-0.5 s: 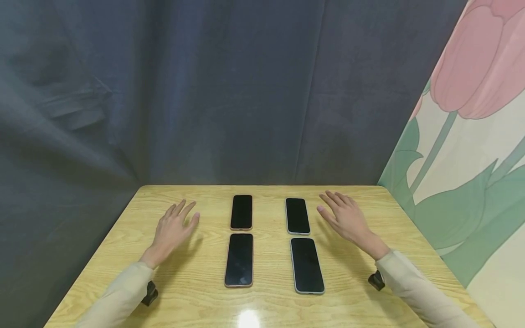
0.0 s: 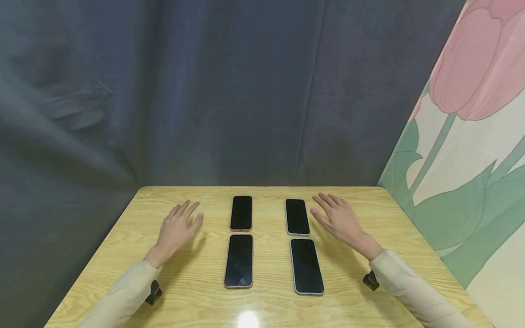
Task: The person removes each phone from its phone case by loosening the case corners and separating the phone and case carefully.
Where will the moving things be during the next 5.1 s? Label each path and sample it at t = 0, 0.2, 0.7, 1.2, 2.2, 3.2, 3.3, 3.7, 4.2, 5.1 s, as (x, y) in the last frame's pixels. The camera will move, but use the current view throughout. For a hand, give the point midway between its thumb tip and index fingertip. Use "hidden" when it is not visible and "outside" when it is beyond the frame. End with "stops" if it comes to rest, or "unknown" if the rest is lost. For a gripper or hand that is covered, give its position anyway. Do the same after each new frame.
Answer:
left hand: (205, 209) (208, 209) (214, 209) (219, 209) (223, 210) (226, 208) (226, 208) (229, 208) (232, 210) (238, 215)
right hand: (319, 204) (316, 204) (306, 208) (300, 210) (287, 215) (268, 217) (266, 217) (258, 222) (251, 231) (251, 236)

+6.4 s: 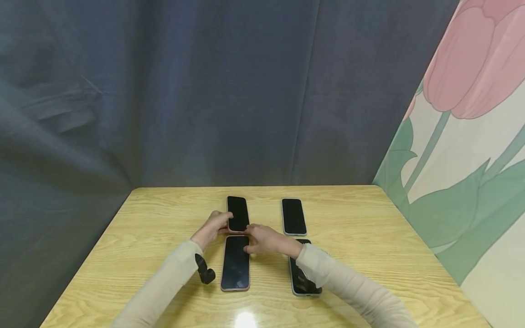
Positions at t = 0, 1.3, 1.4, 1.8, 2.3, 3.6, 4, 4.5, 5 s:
black-screen smartphone with purple edges: (238, 213) (234, 210) (234, 209) (235, 212) (247, 215) (257, 221) (260, 224) (262, 226) (258, 224)
pink phone case: (238, 214) (234, 211) (234, 210) (235, 213) (247, 216) (257, 222) (260, 225) (262, 227) (258, 225)
left hand: (237, 218) (235, 215) (236, 215) (237, 216) (247, 218) (260, 217) (263, 217) (263, 220) (260, 220)
right hand: (250, 242) (253, 231) (254, 229) (258, 215) (262, 202) (269, 197) (272, 198) stops

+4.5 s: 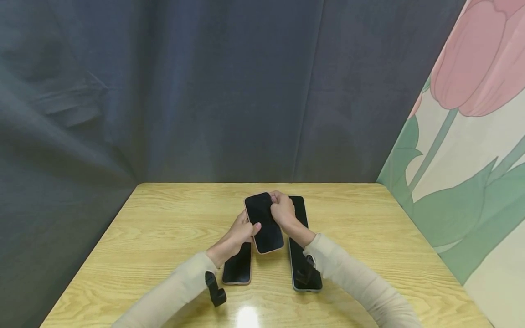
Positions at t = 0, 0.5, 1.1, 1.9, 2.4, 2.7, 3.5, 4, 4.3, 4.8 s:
black-screen smartphone with purple edges: (264, 222) (260, 221) (257, 219) (250, 212) (249, 212) (253, 211) (255, 208) (254, 210) stops
pink phone case: (264, 223) (260, 221) (257, 220) (250, 213) (249, 213) (253, 211) (254, 209) (254, 211) stops
left hand: (265, 216) (262, 216) (259, 215) (253, 209) (252, 209) (256, 208) (257, 206) (256, 207) (253, 209) (253, 211)
right hand: (276, 201) (273, 199) (270, 200) (268, 212) (269, 218) (275, 216) (278, 215) (275, 218) (270, 219) (273, 212)

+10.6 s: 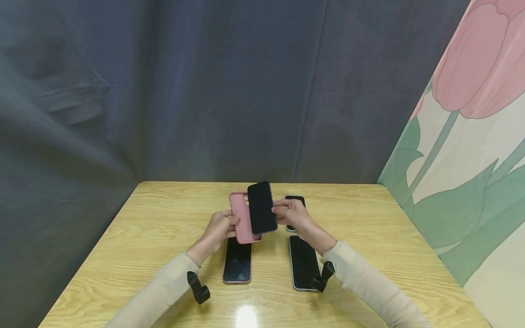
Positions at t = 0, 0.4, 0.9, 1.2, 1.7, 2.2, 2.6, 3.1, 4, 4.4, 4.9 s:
right hand: (277, 207) (281, 203) (283, 201) (280, 204) (279, 207) (279, 210) (280, 210) (282, 210) (283, 211) (282, 208) (282, 218)

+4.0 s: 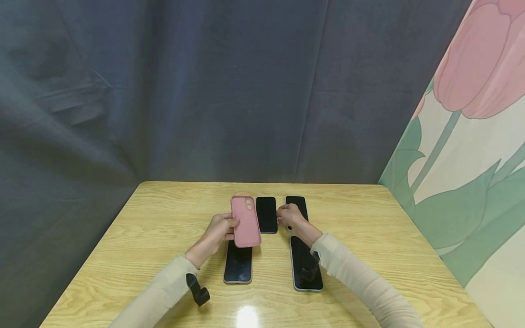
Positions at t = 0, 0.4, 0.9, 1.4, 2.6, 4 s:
pink phone case: (245, 220) (245, 221) (243, 218) (238, 213) stops
left hand: (246, 219) (245, 218) (239, 213) (233, 207) stops
right hand: (283, 212) (283, 209) (283, 218) (286, 229) (281, 238) (279, 243)

